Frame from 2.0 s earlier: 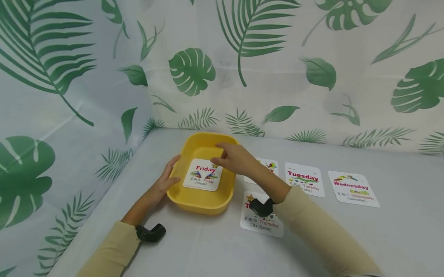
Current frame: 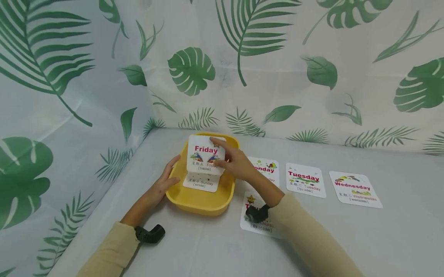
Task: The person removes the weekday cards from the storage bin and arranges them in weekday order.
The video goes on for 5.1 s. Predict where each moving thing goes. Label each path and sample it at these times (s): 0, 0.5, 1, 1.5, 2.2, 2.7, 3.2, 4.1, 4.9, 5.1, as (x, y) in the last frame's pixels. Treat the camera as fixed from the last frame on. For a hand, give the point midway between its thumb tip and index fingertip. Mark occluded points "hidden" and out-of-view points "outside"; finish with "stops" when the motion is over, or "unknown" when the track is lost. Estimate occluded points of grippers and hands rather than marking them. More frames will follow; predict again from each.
Friday card: (207, 155) (259, 159) (305, 192) (323, 219) (319, 224) stops
Saturday card: (204, 177) (204, 177) (204, 177) (204, 177) (204, 177) (204, 177) (204, 177) (204, 177) (207, 165) (207, 164)
right hand: (220, 150) (275, 154) (319, 185) (329, 204) (328, 218) (327, 219) (327, 220) (240, 148) (224, 165) (224, 166)

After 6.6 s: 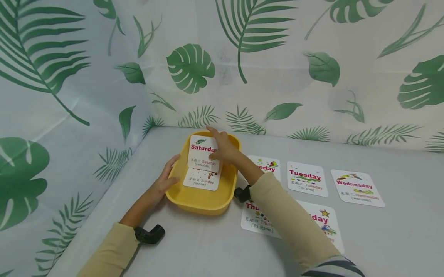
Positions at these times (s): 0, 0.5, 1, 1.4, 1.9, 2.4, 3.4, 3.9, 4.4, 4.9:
Saturday card: (204, 154) (208, 148) (226, 147) (253, 166) (321, 201) (383, 222) (385, 236) (382, 238) stops
right hand: (215, 142) (217, 136) (241, 136) (271, 152) (332, 188) (384, 208) (392, 225) (392, 228) (396, 229) (377, 198)

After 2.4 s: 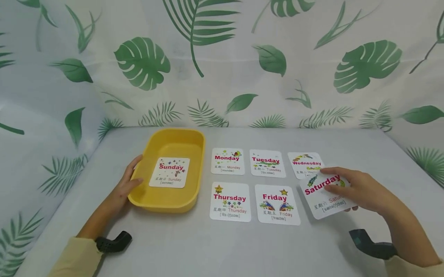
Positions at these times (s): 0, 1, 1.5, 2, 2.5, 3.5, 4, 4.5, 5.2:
Saturday card: (326, 193) (330, 205) (328, 206) stops
Sunday card: (170, 172) (170, 172) (170, 172) (170, 172) (170, 172) (164, 174) (164, 176) (161, 174) (164, 146)
right hand: (327, 181) (335, 195) (335, 197) (338, 198) (322, 173) (184, 165) (183, 171) (177, 158) (180, 134)

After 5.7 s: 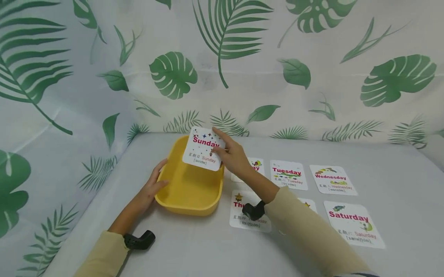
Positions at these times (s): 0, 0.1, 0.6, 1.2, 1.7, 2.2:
Sunday card: (204, 148) (216, 152) (299, 241) outside outside hidden
right hand: (222, 138) (233, 142) (306, 218) (315, 264) (317, 268) unknown

